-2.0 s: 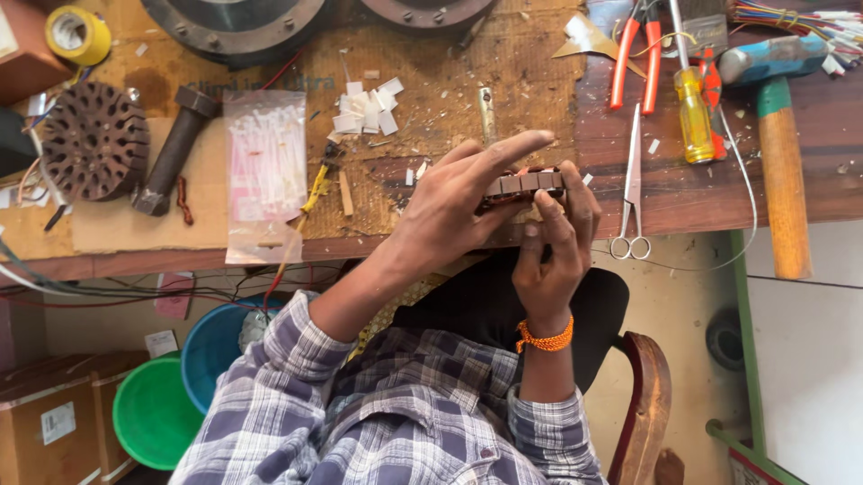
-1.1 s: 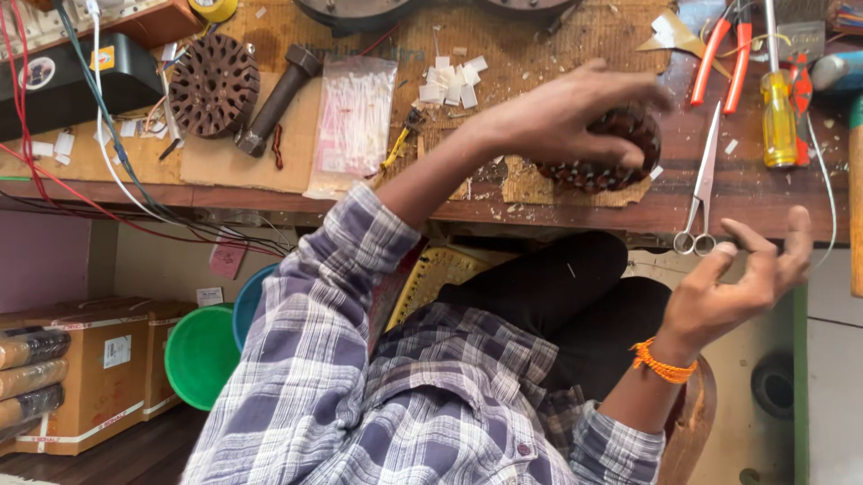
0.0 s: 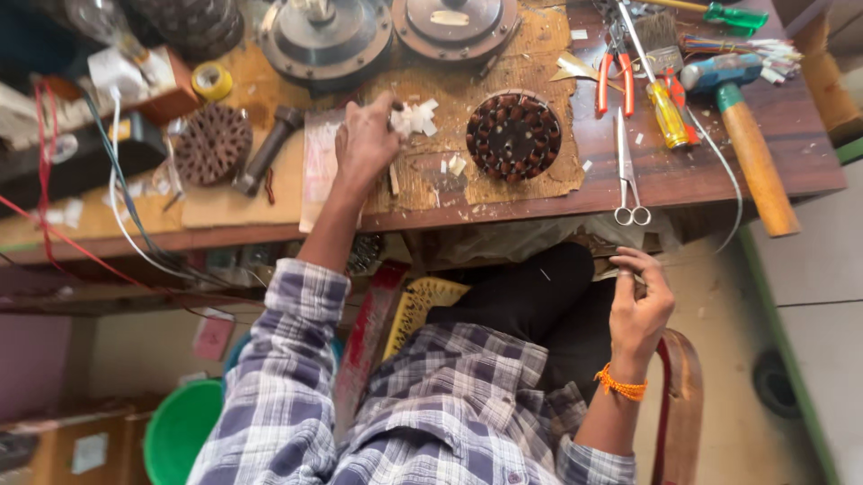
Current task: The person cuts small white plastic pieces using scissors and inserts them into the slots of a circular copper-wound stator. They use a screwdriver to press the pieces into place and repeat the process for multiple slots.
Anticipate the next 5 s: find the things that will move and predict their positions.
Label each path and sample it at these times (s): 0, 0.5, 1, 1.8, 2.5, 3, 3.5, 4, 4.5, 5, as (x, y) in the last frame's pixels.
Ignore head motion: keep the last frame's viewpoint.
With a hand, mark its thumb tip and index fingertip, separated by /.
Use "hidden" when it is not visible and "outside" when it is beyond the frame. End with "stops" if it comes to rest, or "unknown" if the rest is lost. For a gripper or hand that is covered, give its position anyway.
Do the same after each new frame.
steel scissors: (626, 171) (626, 171) (626, 171) (626, 171) (626, 171) (626, 171) (633, 165) (626, 242) (537, 284) (483, 295)
small white plastic piece: hidden (421, 145) (456, 283) (497, 273) (475, 285) (470, 284) (464, 283) (461, 269) (479, 264) (477, 259)
left hand: (409, 131)/(402, 97) (415, 134)/(411, 81) (452, 272)/(445, 236) (453, 144)/(448, 137) (482, 287)/(482, 273) (475, 296)/(471, 290) (476, 278)/(477, 273) (463, 267)/(470, 252) (474, 260)/(478, 255) (475, 253)/(478, 250)
right hand: (626, 268)/(618, 259) (596, 278)/(591, 262) (464, 293)/(462, 282) (494, 277)/(497, 273) (478, 279)/(476, 274) (488, 285)/(484, 275) (626, 184)/(654, 165) (567, 265)/(569, 237) (511, 352)/(503, 316) (472, 354)/(467, 325)

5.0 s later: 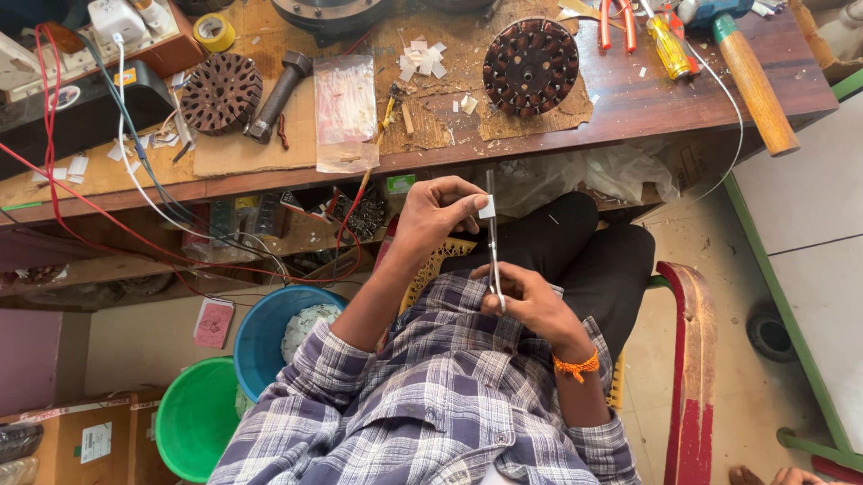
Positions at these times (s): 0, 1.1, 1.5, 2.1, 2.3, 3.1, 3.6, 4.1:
steel scissors: (492, 242) (502, 243) (492, 265) (487, 268) (487, 267) (487, 267) (489, 264) (510, 255)
small white plastic piece: (485, 206) (481, 205) (481, 219) (478, 224) (478, 224) (477, 224) (475, 222) (474, 215)
left hand: (484, 199)/(486, 198) (482, 198)/(483, 195) (480, 212)/(480, 209) (478, 215)/(477, 214) (478, 215)/(476, 215) (476, 215)/(475, 217) (475, 213)/(473, 215) (472, 207)/(473, 210)
right hand: (483, 300)/(476, 278) (488, 306)/(475, 274) (489, 335)/(464, 296) (480, 341)/(463, 301) (481, 338)/(463, 300) (481, 339)/(467, 300) (485, 338)/(470, 300) (491, 320)/(487, 296)

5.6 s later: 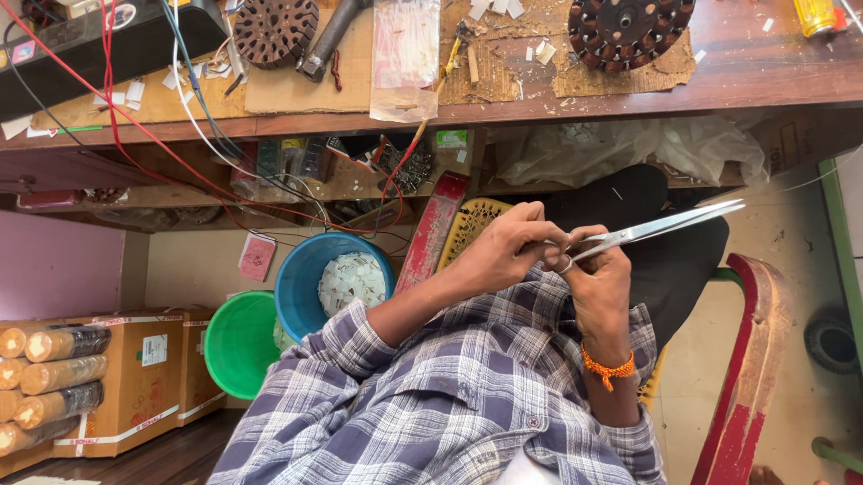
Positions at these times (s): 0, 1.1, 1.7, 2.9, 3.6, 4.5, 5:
steel scissors: (636, 233) (563, 220) (559, 226) (557, 239) stops
left hand: (548, 250)/(563, 242) (539, 193)/(543, 182) (538, 183)/(541, 178) (555, 187)/(556, 184) (551, 181)/(551, 181) stops
right hand: (549, 251)/(564, 239) (535, 282)/(526, 247) (531, 283)/(528, 235) (550, 314)/(517, 271) (541, 317)/(516, 270) (533, 309)/(521, 266) (535, 309)/(525, 269)

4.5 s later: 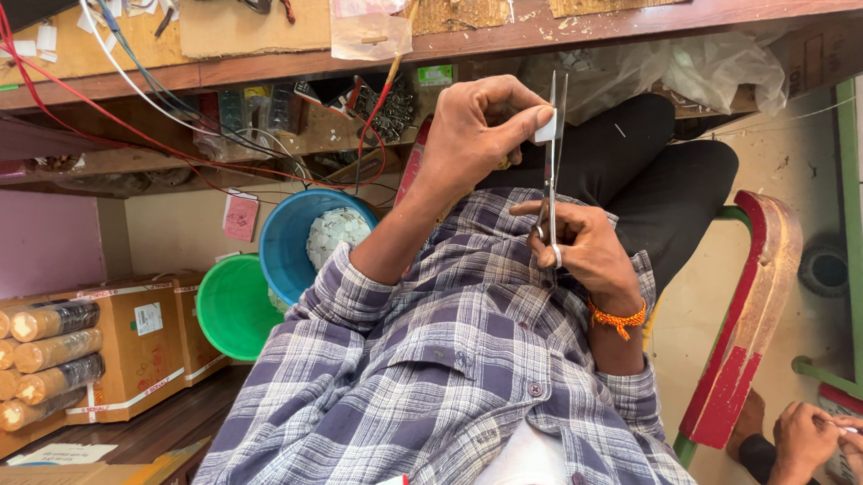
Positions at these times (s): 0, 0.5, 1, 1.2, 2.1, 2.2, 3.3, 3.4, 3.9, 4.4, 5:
steel scissors: (552, 178) (552, 179) (675, 146) (737, 180) (752, 159) (693, 156) (570, 183) (569, 182) (568, 179) (571, 179) (738, 92)
small white plastic piece: (545, 127) (543, 129) (549, 101) (586, 153) (608, 181) (599, 159) (571, 109) (569, 107) (565, 107) (568, 108) (578, 140)
left hand: (547, 114)/(544, 115) (545, 113)/(544, 115) (535, 94)/(540, 93) (575, 139)/(576, 142) (598, 175)/(607, 167) (587, 155)/(595, 145) (560, 100)/(570, 88) (559, 98)/(567, 87) (556, 99)/(563, 91) (560, 98)/(565, 91) (565, 136)/(568, 135)
right hand: (529, 260)/(516, 213) (531, 260)/(520, 217) (602, 220)/(584, 172) (617, 185)/(641, 151) (614, 193)/(632, 173) (592, 197)/(599, 174) (549, 267)/(534, 224) (547, 267)/(534, 225) (546, 265)/(536, 229) (547, 265)/(540, 233) (682, 153)/(691, 120)

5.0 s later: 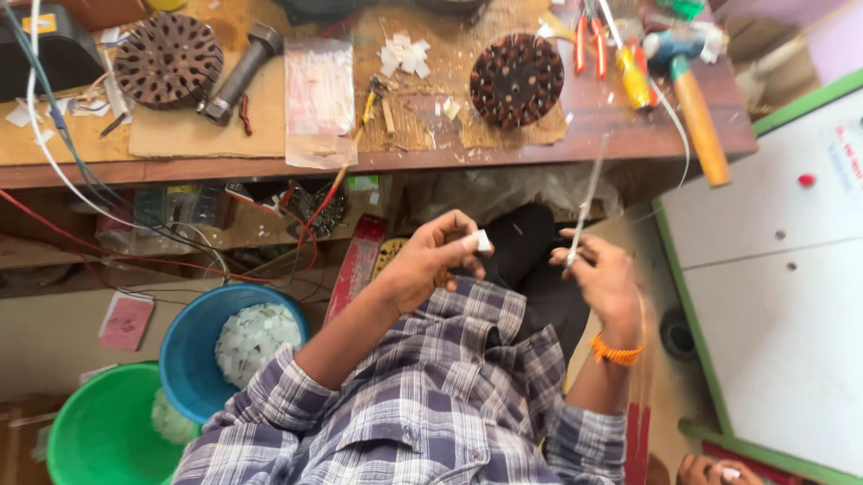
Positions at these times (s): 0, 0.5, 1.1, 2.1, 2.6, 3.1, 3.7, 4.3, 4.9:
steel scissors: (585, 209) (576, 85) stops
small white plastic piece: (481, 241) (491, 249) (490, 242) (497, 265) hidden hidden hidden (493, 255) (490, 276)
left hand: (471, 237)/(473, 237) (485, 248)/(490, 243) (481, 242)/(480, 236) (495, 262)/(498, 260) (492, 263)/(494, 257) (470, 252)/(475, 242) (489, 261)/(491, 253) (483, 258)/(484, 251) (485, 275)/(481, 273)
right hand: (557, 251)/(559, 227) (558, 112)/(568, 99) (489, 249)/(492, 225) (499, 270)/(503, 266) (505, 258)/(504, 249) (476, 244)/(471, 236) (499, 247)/(508, 233) (494, 255)/(498, 249) (489, 277)/(500, 275)

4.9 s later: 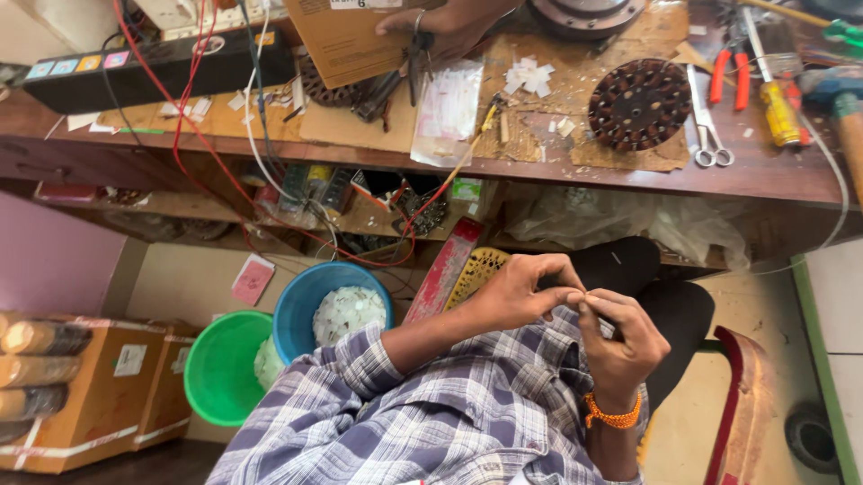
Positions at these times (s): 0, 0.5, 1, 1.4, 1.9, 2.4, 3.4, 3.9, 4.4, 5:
circular copper-wound stator: (639, 105) (639, 105) (639, 105) (639, 105) (639, 105) (639, 105) (675, 111) (671, 104) (662, 104) (662, 102)
small white plastic piece: (584, 298) (590, 301) (585, 303) (582, 304) (578, 306) (612, 332) (686, 178) (676, 153) (670, 148) (666, 147)
left hand: (578, 296)/(575, 293) (580, 304)/(576, 295) (579, 300)/(579, 285) (574, 300)/(579, 283) (570, 315)/(572, 297) (591, 299)/(601, 273) (639, 169)/(671, 123) (649, 166)/(669, 126) (643, 163)/(680, 129) (650, 154)/(657, 131)
right hand: (582, 299)/(595, 298) (593, 296)/(597, 288) (590, 288)/(593, 286) (579, 292)/(589, 286) (587, 306)/(588, 302) (622, 336)/(622, 334) (690, 174)/(708, 176) (674, 152)/(687, 148) (672, 150)/(688, 143) (669, 145)/(683, 143)

